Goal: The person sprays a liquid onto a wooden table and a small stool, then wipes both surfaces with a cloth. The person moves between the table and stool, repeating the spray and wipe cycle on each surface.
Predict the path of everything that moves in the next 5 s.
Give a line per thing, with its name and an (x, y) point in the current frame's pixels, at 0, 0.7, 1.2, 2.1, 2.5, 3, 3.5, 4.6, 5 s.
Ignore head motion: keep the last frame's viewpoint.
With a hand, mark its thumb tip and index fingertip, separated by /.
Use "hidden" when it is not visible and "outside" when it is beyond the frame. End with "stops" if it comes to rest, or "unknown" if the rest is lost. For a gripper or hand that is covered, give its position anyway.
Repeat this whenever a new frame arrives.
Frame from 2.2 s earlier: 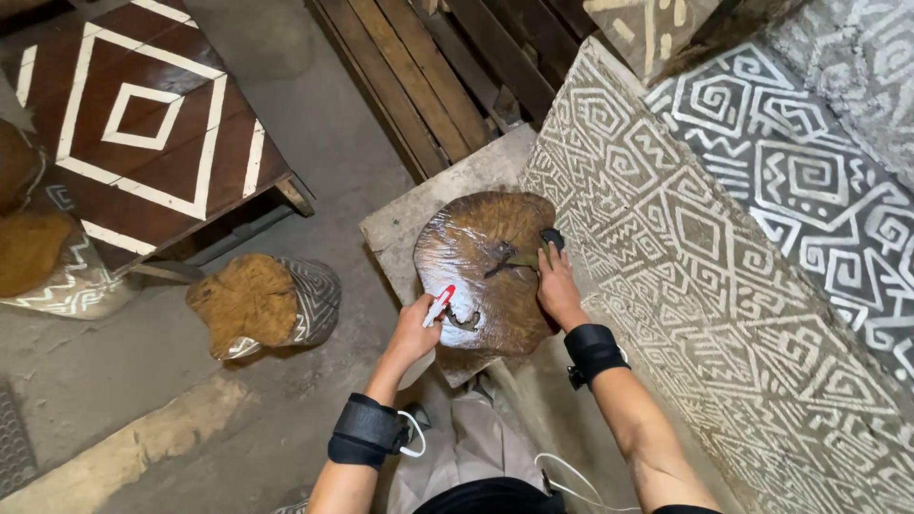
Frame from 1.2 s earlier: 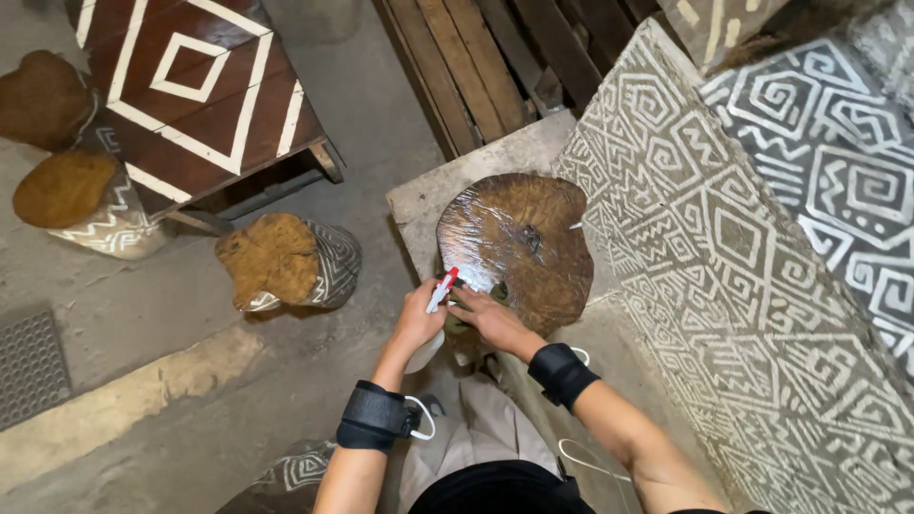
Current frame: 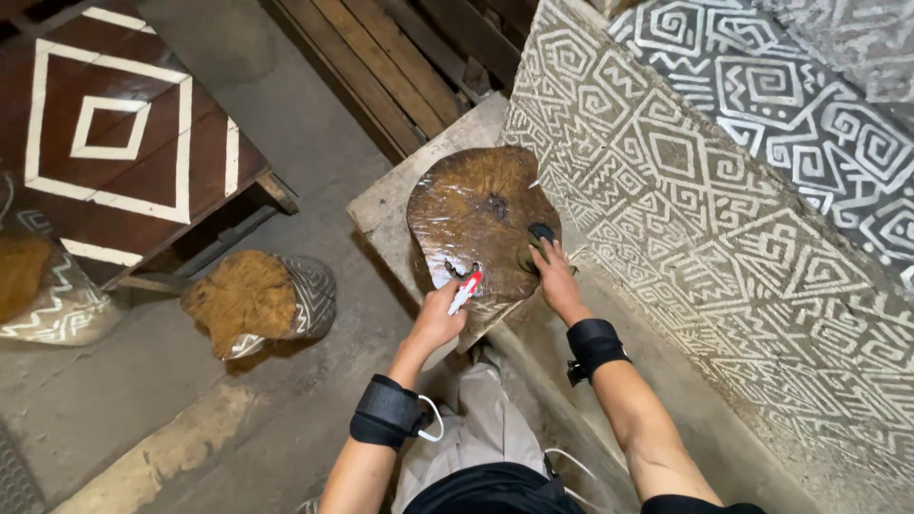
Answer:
white spray bottle with red nozzle: (456, 307) (448, 231) (424, 226) (393, 268) (406, 283) (393, 261) (285, 313) (18, 382) outside
olive green and black cloth: (541, 246) (517, 164) (441, 204) (437, 225) (513, 248) (474, 191) (319, 232) (96, 243) outside
left hand: (461, 303)/(464, 287) (455, 228)/(455, 213) (430, 222)/(425, 203) (397, 267)/(403, 250) (410, 277)/(415, 271) (396, 254)/(397, 239) (287, 294)/(284, 284) (18, 359)/(13, 339) outside
right hand: (546, 270)/(529, 246) (516, 194)/(506, 163) (453, 235)/(429, 217) (440, 256)/(422, 233) (498, 272)/(497, 241) (454, 217)/(455, 187) (329, 245)/(318, 219) (90, 248)/(102, 230) outside/(1, 172)

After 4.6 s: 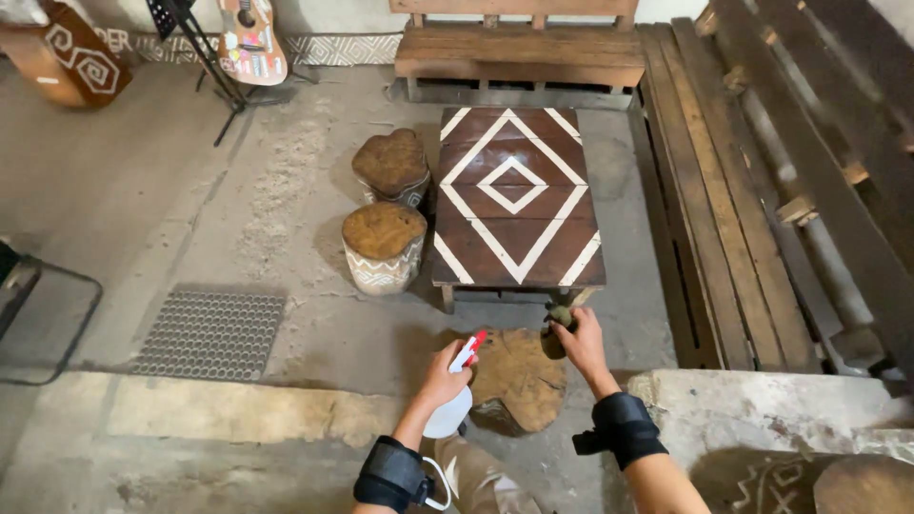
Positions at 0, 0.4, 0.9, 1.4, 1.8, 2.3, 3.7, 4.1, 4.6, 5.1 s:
white spray bottle with red nozzle: (454, 381) (431, 253) (433, 197) (370, 150) (350, 164) (376, 212) (426, 215) (433, 215) (428, 213) (432, 207)
olive green and black cloth: (560, 321) (515, 243) (484, 207) (447, 160) (412, 196) (422, 255) (469, 223) (470, 261) (452, 219) (498, 252)
left hand: (466, 366)/(474, 350) (443, 250)/(451, 237) (443, 194)/(457, 185) (378, 153)/(390, 147) (359, 166)/(376, 160) (380, 214)/(392, 211) (429, 217)/(438, 213) (436, 216)/(444, 213) (432, 214)/(440, 212) (435, 209)/(444, 206)
right hand: (556, 323)/(569, 315) (523, 232)/(537, 234) (506, 193)/(502, 201) (472, 155)/(464, 144) (409, 184)/(412, 192) (417, 255)/(428, 255) (453, 231)/(464, 224) (463, 272)/(472, 264) (436, 228)/(445, 217) (488, 263)/(498, 251)

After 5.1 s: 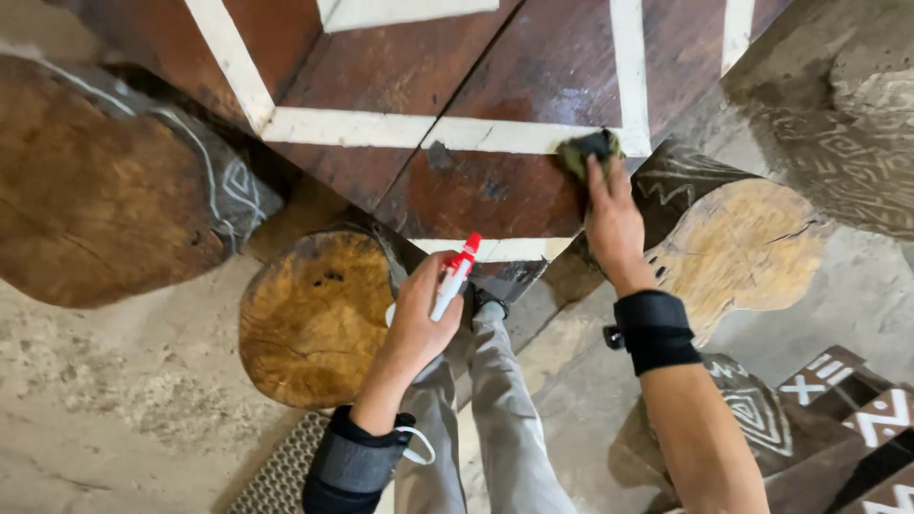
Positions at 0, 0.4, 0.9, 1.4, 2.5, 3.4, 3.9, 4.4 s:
white spray bottle with red nozzle: (446, 296) (492, 252) (585, 131) (646, 26) (621, 15) (624, 34) (636, 93) outside
olive green and black cloth: (590, 156) (768, 101) (623, 62) outside outside outside (592, 158) (745, 17)
left hand: (452, 287)/(457, 257) (501, 250)/(512, 212) (594, 133)/(600, 92) (659, 29)/outside (637, 13)/outside (635, 37)/outside (643, 94)/(654, 57) outside
right hand: (600, 202)/(593, 158) (750, 123)/(803, 111) (596, 133)/(595, 83) (728, 46)/outside outside (657, 22)/outside (568, 207)/(559, 172) (702, 63)/(729, 7)

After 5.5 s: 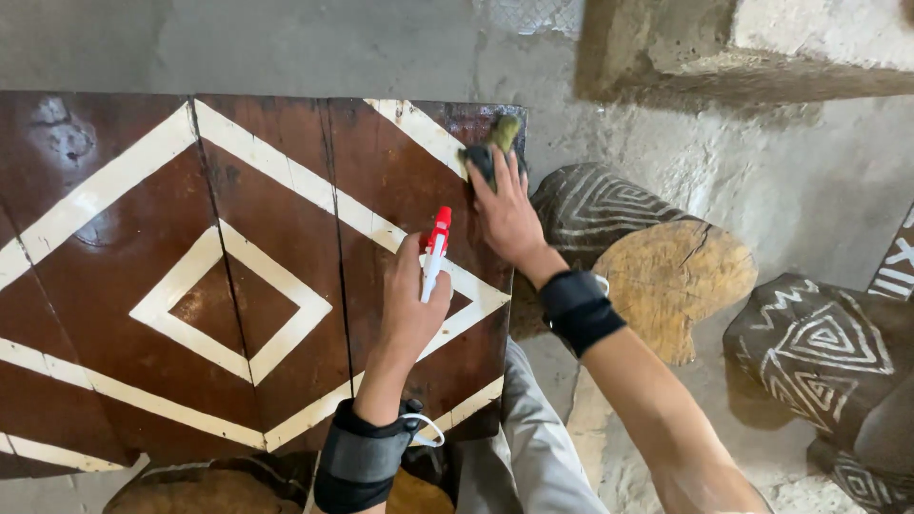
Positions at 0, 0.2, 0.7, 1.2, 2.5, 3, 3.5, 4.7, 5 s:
white spray bottle with red nozzle: (431, 276) (423, 277) (416, 281) (405, 284) (378, 271) (374, 282) (355, 280) (342, 288) (338, 287)
olive green and black cloth: (494, 154) (472, 112) (478, 198) (422, 186) (433, 114) (449, 127) (394, 226) (366, 203) (431, 194)
left hand: (442, 271)/(428, 235) (431, 270)/(419, 237) (424, 272)/(415, 249) (415, 275)/(404, 246) (385, 267)/(379, 236) (378, 278)/(374, 257) (362, 271)/(356, 249) (348, 281)/(320, 254) (345, 281)/(333, 260)
right hand: (481, 207)/(470, 161) (453, 160)/(440, 112) (487, 247)/(460, 214) (432, 239)/(400, 214) (434, 175)/(411, 130) (458, 183)/(427, 143) (421, 274)/(384, 263) (392, 254)/(357, 240) (465, 232)/(425, 218)

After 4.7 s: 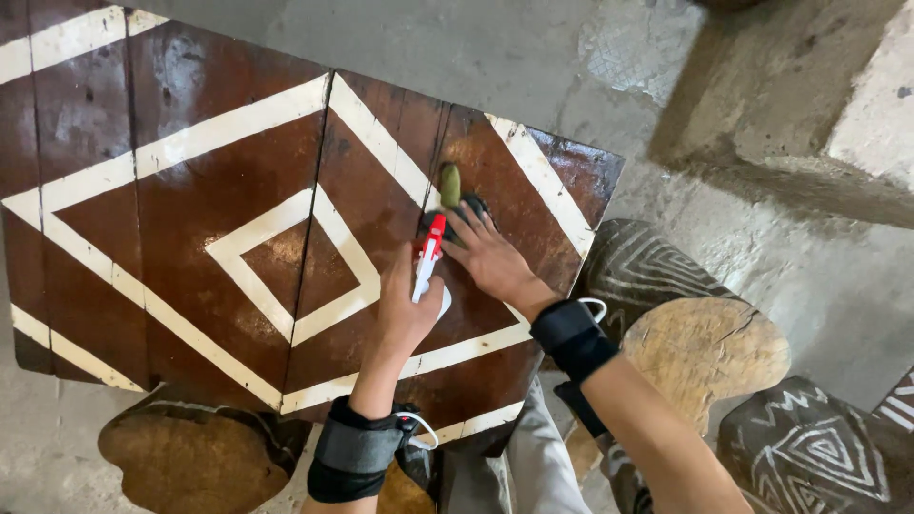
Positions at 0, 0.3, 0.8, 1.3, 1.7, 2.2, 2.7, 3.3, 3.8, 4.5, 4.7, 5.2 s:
white spray bottle with red nozzle: (426, 280) (423, 277) (416, 281) (416, 298) (405, 331) (396, 354) (384, 389) (361, 428) (387, 408) (429, 259) (426, 261) (398, 261)
olive green and black cloth: (456, 207) (515, 214) (471, 119) (475, 273) (525, 190) (426, 299) (520, 275) (396, 355) (516, 298) (523, 260) stops
left hand: (432, 275)/(415, 243) (431, 274)/(426, 252) (426, 277)/(423, 252) (422, 290)/(412, 266) (411, 326)/(410, 308) (405, 349)/(396, 322) (389, 384)/(386, 372) (366, 423)/(356, 409) (391, 406)/(389, 388) (433, 261)/(428, 242) (432, 249)/(430, 229) (406, 250)/(403, 228)
right hand: (465, 260)/(437, 239) (537, 258)/(503, 235) (477, 171)/(442, 135) (496, 319)/(464, 299) (515, 236)/(495, 202) (441, 348)/(416, 333) (521, 321)/(496, 293) (408, 398)/(383, 385) (508, 335)/(495, 303) (522, 302)/(502, 271) (526, 306)/(502, 274) (519, 303)/(495, 271)

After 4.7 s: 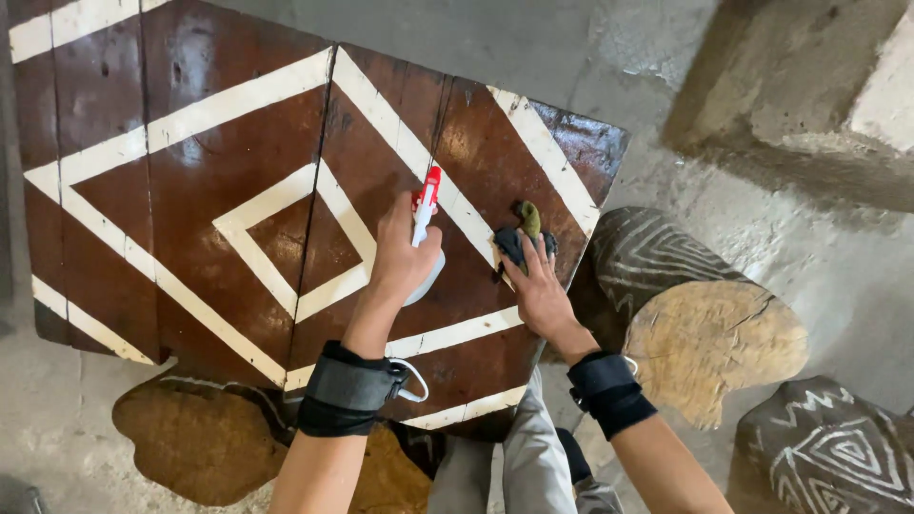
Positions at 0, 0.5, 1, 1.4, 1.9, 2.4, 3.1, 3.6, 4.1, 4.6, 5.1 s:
white spray bottle with red nozzle: (423, 236) (396, 235) (372, 210) (362, 205) (330, 228) (324, 251) (402, 265) (414, 252) (438, 243) (425, 251) (424, 250)
olive green and black cloth: (524, 240) (519, 240) (504, 197) (489, 134) (376, 150) (501, 187) (513, 276) (537, 152) (500, 272) (575, 153) (470, 261)
left hand: (429, 223)/(427, 204) (404, 224)/(402, 203) (379, 205)/(363, 170) (365, 201)/(357, 167) (340, 223)/(331, 194) (330, 246)/(326, 231) (414, 264)/(422, 234) (420, 250)/(427, 216) (443, 242)/(452, 213) (431, 253)/(429, 221) (428, 248)/(433, 218)
right hand: (527, 288)/(503, 256) (519, 285)/(496, 252) (487, 240)/(477, 201) (472, 183)/(457, 140) (382, 207)/(361, 184) (496, 236)/(473, 208) (501, 315)/(493, 284) (504, 193)/(507, 151) (495, 312)/(476, 286) (540, 192)/(538, 151) (472, 305)/(447, 284)

